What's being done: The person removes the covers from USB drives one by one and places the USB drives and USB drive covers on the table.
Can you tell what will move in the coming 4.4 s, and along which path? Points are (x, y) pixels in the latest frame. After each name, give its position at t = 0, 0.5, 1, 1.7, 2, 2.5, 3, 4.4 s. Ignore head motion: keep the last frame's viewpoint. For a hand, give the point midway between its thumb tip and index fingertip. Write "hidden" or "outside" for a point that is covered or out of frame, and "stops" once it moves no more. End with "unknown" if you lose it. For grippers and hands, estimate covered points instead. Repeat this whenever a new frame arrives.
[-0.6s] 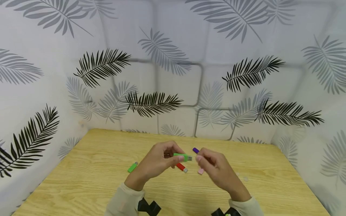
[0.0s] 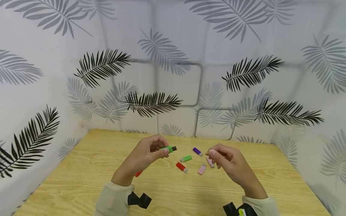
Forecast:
green USB drive: (169, 149) (169, 151) (170, 153) (160, 166) (156, 168) (150, 172) (147, 175) (145, 176)
clear plastic USB cover: (208, 154) (212, 148) (219, 150) (225, 160) (227, 165) (232, 170) (237, 175) (238, 179)
left hand: (170, 146) (171, 148) (171, 149) (163, 160) (160, 162) (155, 166) (150, 168) (150, 168)
right hand: (208, 150) (211, 147) (216, 148) (221, 157) (224, 161) (228, 165) (233, 169) (236, 174)

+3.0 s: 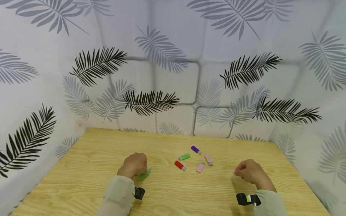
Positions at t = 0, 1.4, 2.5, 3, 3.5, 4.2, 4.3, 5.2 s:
left hand: (148, 167) (148, 167) (158, 163) (171, 164) (179, 162) (180, 161) (180, 162) (176, 166)
right hand: (231, 168) (234, 172) (234, 170) (234, 165) (232, 163) (231, 163) (230, 163) (225, 162)

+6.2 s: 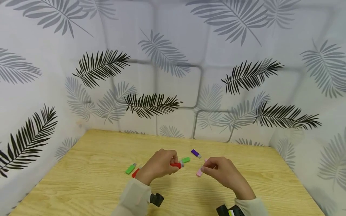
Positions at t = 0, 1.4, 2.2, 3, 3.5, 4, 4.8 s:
red USB drive: (176, 165) (182, 168) (180, 169) (182, 171) (181, 172) (176, 167) (174, 166)
clear plastic USB cover: (182, 165) (189, 167) (187, 169) (189, 167) (197, 160) (222, 151) (217, 153)
left hand: (178, 162) (188, 165) (185, 168) (185, 168) (183, 169) (179, 166) (177, 165)
right hand: (200, 164) (192, 167) (189, 168) (192, 166) (202, 160) (221, 152) (213, 153)

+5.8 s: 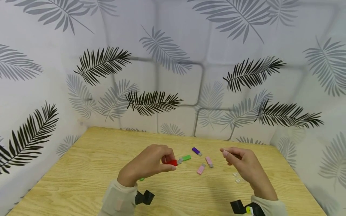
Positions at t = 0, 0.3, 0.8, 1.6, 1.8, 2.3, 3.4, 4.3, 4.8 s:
red USB drive: (172, 163) (173, 163) (168, 163) (157, 175) (154, 177) stops
clear plastic USB cover: (222, 150) (226, 153) (231, 156) (237, 161) (239, 163) (242, 166) (241, 174) (241, 174) hidden
left hand: (176, 162) (176, 163) (171, 162) (158, 169) (157, 171) (158, 171) (159, 170) (159, 170) (160, 166)
right hand: (218, 147) (222, 148) (227, 151) (233, 157) (235, 159) (237, 162) (238, 167) (238, 166) (236, 162)

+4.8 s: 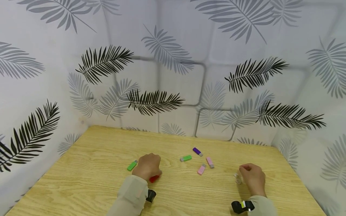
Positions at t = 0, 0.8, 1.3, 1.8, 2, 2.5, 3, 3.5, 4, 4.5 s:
pink USB drive: (210, 162) (210, 162) (210, 162) (209, 161) (210, 162) (211, 163) (212, 159) (207, 156) (197, 160) (194, 165)
clear plastic USB cover: (212, 166) (212, 166) (212, 166) (211, 166) (212, 166) (212, 164) (213, 161) (213, 157) (204, 161) (200, 166)
left hand: (161, 166) (165, 166) (165, 169) (165, 169) (165, 169) (165, 168) (171, 163) (180, 160) (188, 149) (191, 154)
right hand: (237, 163) (216, 162) (211, 164) (210, 164) (211, 165) (213, 165) (212, 161) (211, 156) (200, 160) (198, 164)

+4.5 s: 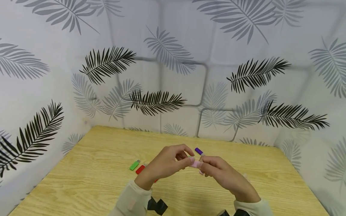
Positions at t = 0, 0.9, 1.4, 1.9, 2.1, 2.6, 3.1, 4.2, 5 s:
pink USB drive: (196, 164) (196, 164) (195, 162) (194, 161) (194, 161) (195, 161) (195, 161) (185, 153) (179, 153)
clear plastic USB cover: (202, 166) (201, 164) (199, 162) (199, 161) (199, 161) (199, 161) (199, 161) (212, 155) (218, 153)
left hand: (193, 154) (197, 160) (194, 159) (193, 158) (193, 158) (193, 158) (192, 159) (180, 150) (181, 151)
right hand: (200, 164) (202, 164) (200, 161) (201, 160) (201, 161) (200, 160) (200, 161) (216, 154) (216, 149)

